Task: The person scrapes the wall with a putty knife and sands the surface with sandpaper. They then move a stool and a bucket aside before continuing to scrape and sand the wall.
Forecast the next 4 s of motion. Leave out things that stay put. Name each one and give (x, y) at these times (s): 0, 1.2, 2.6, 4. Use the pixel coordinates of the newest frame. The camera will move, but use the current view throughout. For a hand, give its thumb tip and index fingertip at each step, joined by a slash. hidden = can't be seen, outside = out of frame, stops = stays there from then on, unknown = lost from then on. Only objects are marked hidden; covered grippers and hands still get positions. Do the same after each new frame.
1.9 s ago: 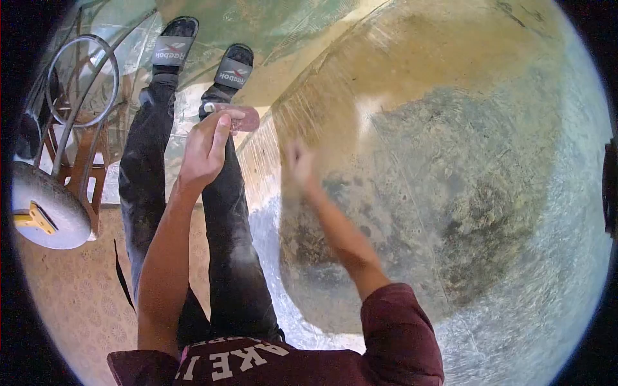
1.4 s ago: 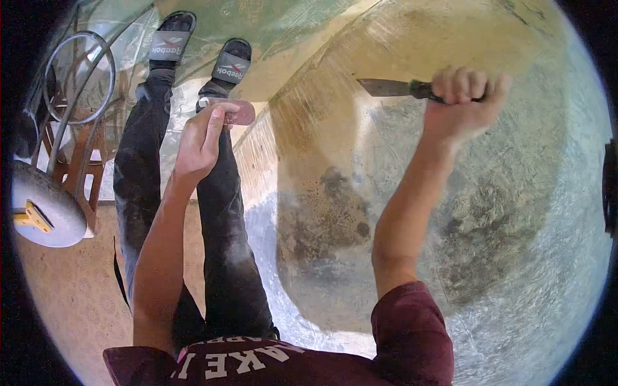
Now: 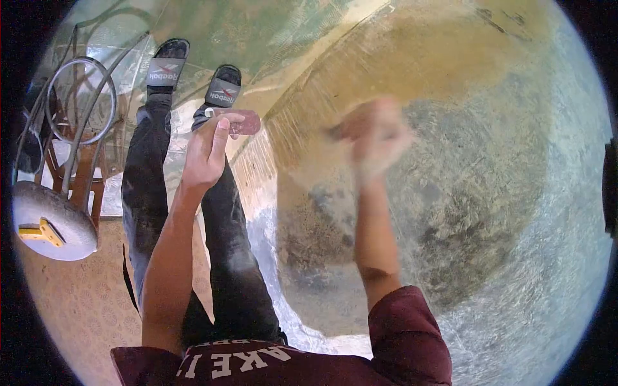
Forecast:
putty knife with dark green handle: (338, 131) hidden hidden (315, 272)
reddish folded sandpaper: (238, 122) (230, 120) (220, 130) (217, 311)
left hand: (222, 118)/(240, 116) (216, 118)/(233, 121) (204, 128)/(224, 127) (205, 329)/(208, 302)
right hand: (365, 108)/(351, 130) (270, 168)/(272, 177) (264, 184)/(265, 187) (311, 272)/(313, 266)

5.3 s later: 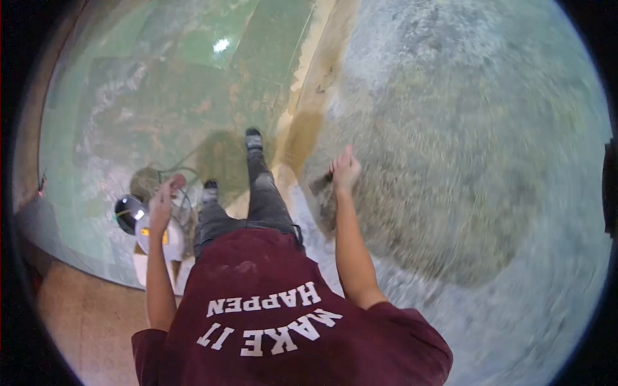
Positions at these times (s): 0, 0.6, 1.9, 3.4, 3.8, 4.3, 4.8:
putty knife with dark green handle: (326, 178) (328, 38) hidden (265, 128) (265, 132) (265, 136) (264, 141)
reddish folded sandpaper: (175, 183) (246, 129) (243, 139) (239, 156) stops
left hand: (167, 188)/(173, 180) (242, 133)/(247, 132) (235, 142)/(243, 143) (233, 156)/(240, 159) stops
right hand: (349, 147)/(342, 165) (337, 21)/(338, 33) (281, 147)/(284, 153) (265, 124)/(267, 134) (255, 158)/(259, 163) (259, 146)/(262, 153) (267, 129)/(268, 138)

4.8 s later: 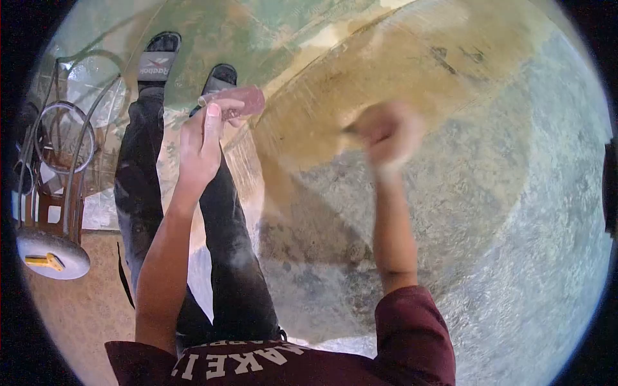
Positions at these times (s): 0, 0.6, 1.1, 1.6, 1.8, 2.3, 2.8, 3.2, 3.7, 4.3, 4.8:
putty knife with dark green handle: (355, 128) (354, 130) (321, 148) (301, 157) (347, 123) (317, 129) (315, 131) (280, 164) (280, 161) (383, 109) (430, 89)
reddish folded sandpaper: (237, 101) (239, 94) (235, 85) (239, 85) (245, 92) (242, 90) (241, 88) (250, 79) (243, 70) (245, 77) (258, 66)
left hand: (216, 103)/(238, 108) (222, 94)/(242, 100) (213, 84)/(240, 90) (217, 84)/(244, 90) (224, 89)/(249, 97) (224, 87)/(245, 96) (223, 86)/(247, 95) (233, 77)/(253, 89) (216, 71)/(248, 78) (216, 75)/(246, 84) (237, 63)/(260, 76)
right hand: (392, 111)/(368, 129) (363, 110)/(354, 123) (338, 119)/(333, 134) (321, 128)/(318, 146) (392, 101)/(373, 121) (352, 105)/(337, 124) (360, 107)/(350, 131) (280, 147)/(283, 164) (278, 145)/(281, 160) (457, 98)/(428, 113) (502, 93)/(472, 102)

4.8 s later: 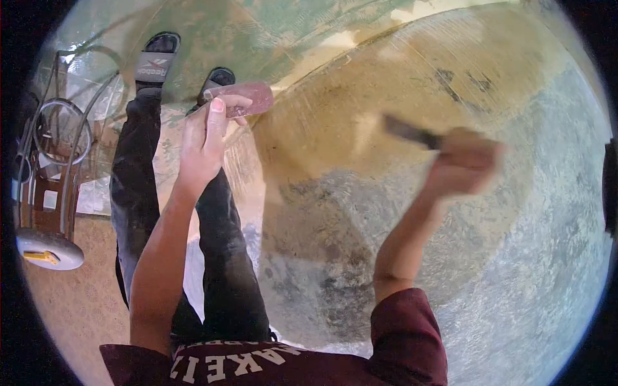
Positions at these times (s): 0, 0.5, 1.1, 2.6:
putty knife with dark green handle: (421, 136) (447, 123) (402, 124) (322, 150)
reddish folded sandpaper: (242, 98) (256, 85) (265, 73) (262, 85)
left hand: (219, 98)/(245, 106) (230, 80)/(256, 91) (241, 67)/(264, 81) (234, 83)/(262, 94)
right hand: (499, 151)/(463, 157) (515, 152)/(486, 154) (417, 115)/(406, 127) (312, 142)/(307, 145)

